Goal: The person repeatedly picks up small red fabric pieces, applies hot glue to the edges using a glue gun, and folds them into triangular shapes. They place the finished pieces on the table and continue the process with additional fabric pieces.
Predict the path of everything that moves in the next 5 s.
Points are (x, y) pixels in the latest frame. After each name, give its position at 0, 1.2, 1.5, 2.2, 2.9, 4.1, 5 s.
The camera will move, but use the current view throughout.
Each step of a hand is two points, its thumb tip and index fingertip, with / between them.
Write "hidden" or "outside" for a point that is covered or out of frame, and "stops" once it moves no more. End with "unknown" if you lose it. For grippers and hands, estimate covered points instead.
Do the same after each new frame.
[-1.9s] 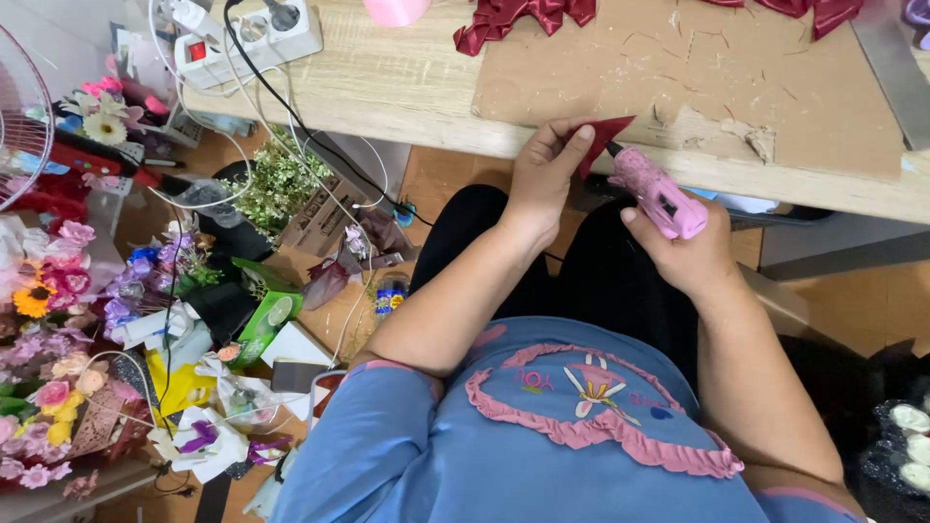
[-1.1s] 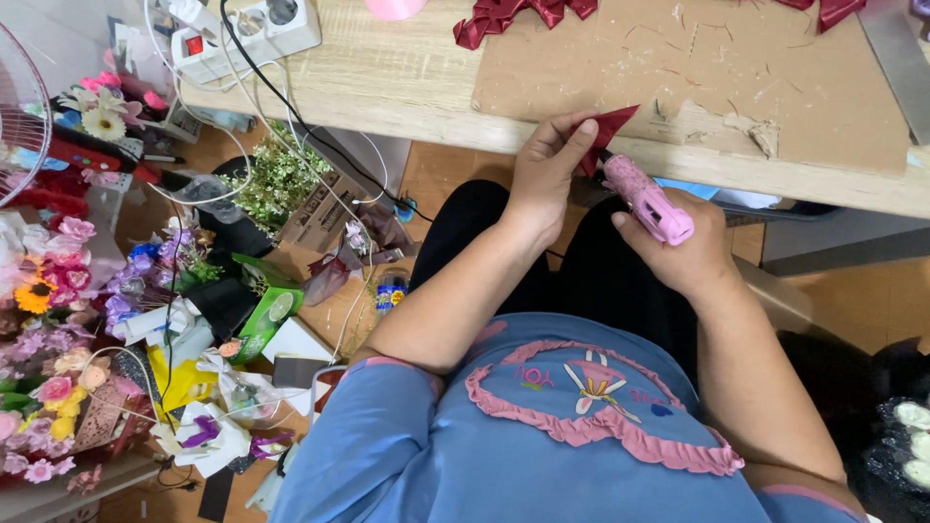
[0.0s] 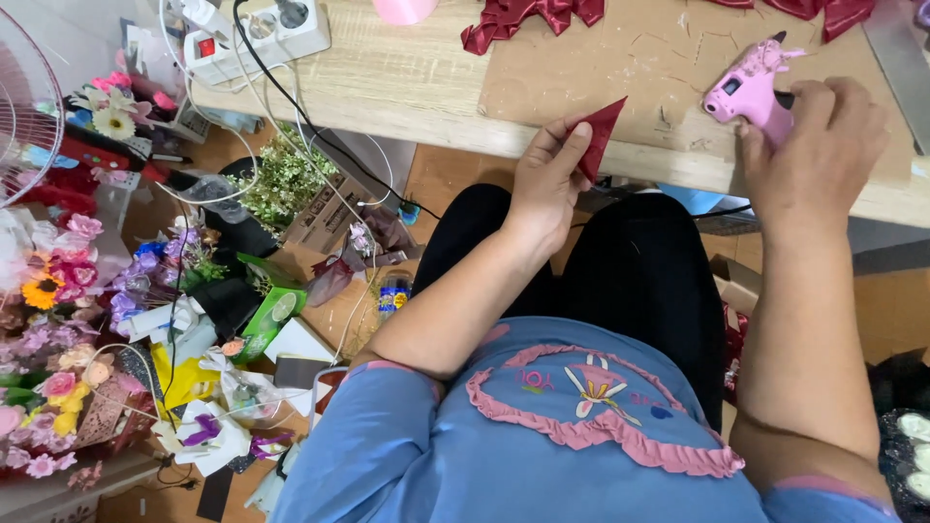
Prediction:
red satin fabric piece: (599, 131) (637, 155) (641, 156) (643, 159) (656, 165) (654, 192) (636, 217)
left hand: (582, 128)/(583, 120) (633, 174)/(616, 134) (635, 179)/(618, 136) (641, 186)/(618, 135) (649, 196)/(626, 141) (641, 214)/(655, 178) (636, 194)/(640, 207)
right hand: (748, 128)/(800, 93) (662, 185)/(663, 184) (657, 179)/(664, 181) (653, 179)/(671, 176) (657, 187)/(702, 157) (682, 181)/(692, 171) (670, 195)/(661, 195)

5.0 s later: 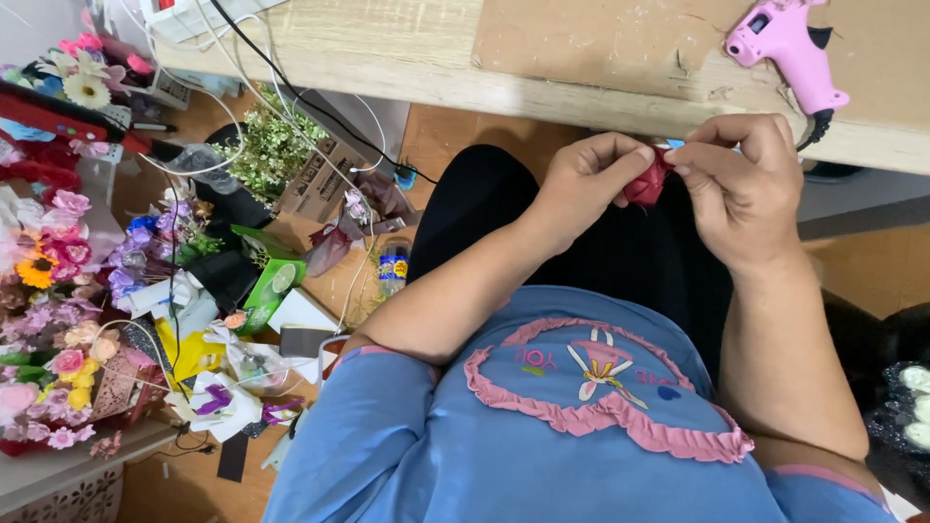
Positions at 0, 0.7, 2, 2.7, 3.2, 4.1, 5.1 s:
red satin fabric piece: (647, 179) (648, 175) (661, 142) (659, 137) (659, 137) (653, 135) (651, 134)
left hand: (647, 153)/(650, 166) (655, 158)/(658, 164) (634, 159)/(636, 107) (636, 150)/(632, 101) (639, 150)/(631, 101) (624, 144)/(622, 100) (621, 144)/(616, 102)
right hand: (686, 152)/(675, 153) (702, 162)/(681, 144) (678, 159)/(720, 136) (682, 161)/(712, 121) (675, 158)/(715, 118) (674, 158)/(710, 113) (666, 151)/(703, 119)

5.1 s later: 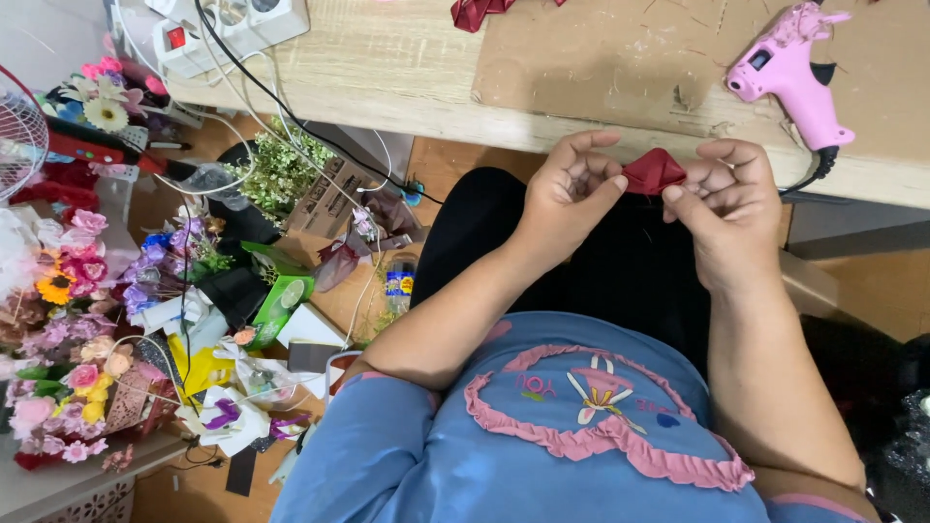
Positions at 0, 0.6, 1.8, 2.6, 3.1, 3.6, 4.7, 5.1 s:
red satin fabric piece: (652, 171) outside hidden hidden hidden hidden hidden hidden
red satin fabric piece: hidden hidden hidden hidden hidden hidden (520, 33) (538, 53)
left hand: (623, 181)/(616, 140) outside (537, 63)/outside (541, 80)/(499, 17) (539, 69)/(502, 3) (622, 86)/outside (522, 37)/outside (512, 65)/(528, 5)
right hand: (668, 187)/(705, 156) (758, 168)/(788, 151) unknown

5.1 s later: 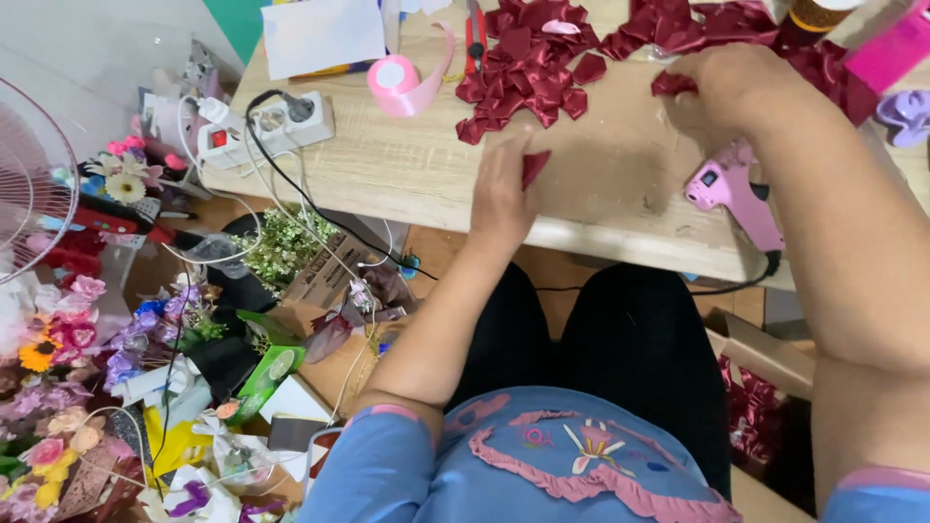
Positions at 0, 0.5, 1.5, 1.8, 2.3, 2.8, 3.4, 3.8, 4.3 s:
pink hot glue gun: (731, 186) (731, 186) (731, 186) (731, 186) (731, 186) (730, 185) (769, 176) (682, 248) (634, 267)
red satin fabric piece: (535, 167) (535, 175) (535, 183) (632, 259) (626, 238) (588, 228) (576, 227) (579, 230) (569, 232)
left hand: (513, 174)/(527, 133) (518, 189)/(524, 136) (518, 187)/(524, 146) (623, 226)/(640, 213) (626, 259)/(626, 234) (587, 240)/(591, 232) (573, 233)/(579, 225) (568, 235)/(576, 222) (558, 237)/(567, 230)
right hand: (682, 98)/(669, 82) (679, 95)/(673, 108) (921, 258)/(907, 264) (671, 279)/(682, 235) (645, 255)/(680, 228) (730, 229)/(761, 184) (749, 236)/(809, 179) (644, 299)/(644, 273) (603, 297)/(615, 287)

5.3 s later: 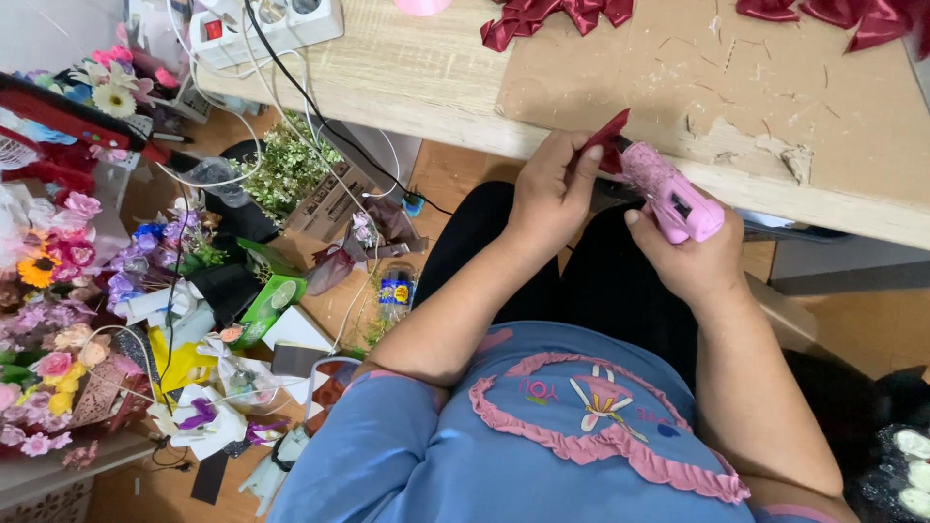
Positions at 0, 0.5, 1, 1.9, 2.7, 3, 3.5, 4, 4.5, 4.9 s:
pink hot glue gun: (667, 190) (663, 196) (676, 199) (657, 205) (773, 129) (808, 95) (814, 105) stops
red satin fabric piece: (606, 141) (605, 141) (594, 138) (593, 140) (585, 140) (597, 144) (640, 159) (640, 164) (644, 171) (643, 162)
left hand: (596, 147)/(603, 147) (597, 145)/(600, 152) (578, 137)/(590, 140) (580, 139)/(594, 146) (573, 141)/(584, 141) (587, 145)/(597, 146) (625, 164)/(637, 164) (627, 166)/(636, 164) (630, 174)/(638, 161) (633, 175)/(640, 162)
right hand: (637, 216)/(651, 216) (634, 220)/(650, 224) (642, 226)/(658, 230) (632, 227)/(655, 228) (749, 158)/(777, 148) (789, 129)/(847, 102) (653, 204)/(681, 175) (650, 202)/(668, 181) (650, 205)/(686, 172) (668, 194)/(686, 194)

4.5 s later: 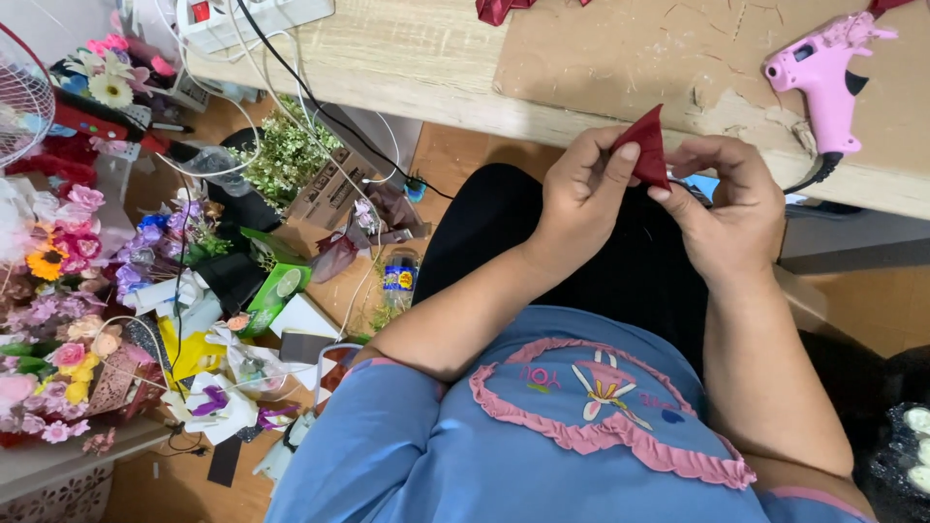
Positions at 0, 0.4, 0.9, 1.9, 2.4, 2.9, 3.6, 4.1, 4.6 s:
left hand: (631, 151)/(639, 137) (634, 151)/(642, 138) (648, 169)/(639, 129) (642, 166)/(627, 121) (648, 178)/(631, 127) (639, 173)/(627, 125) (650, 184)/(638, 133) (657, 195)/(643, 134) (650, 184)/(631, 126)
right hand: (652, 183)/(690, 148) (671, 171)/(689, 171) (668, 169)/(684, 169) (677, 178)/(680, 176) (679, 179)/(679, 181) (669, 181)/(670, 182) (667, 182)/(692, 161) (666, 180)/(702, 148) (663, 184)/(705, 143)

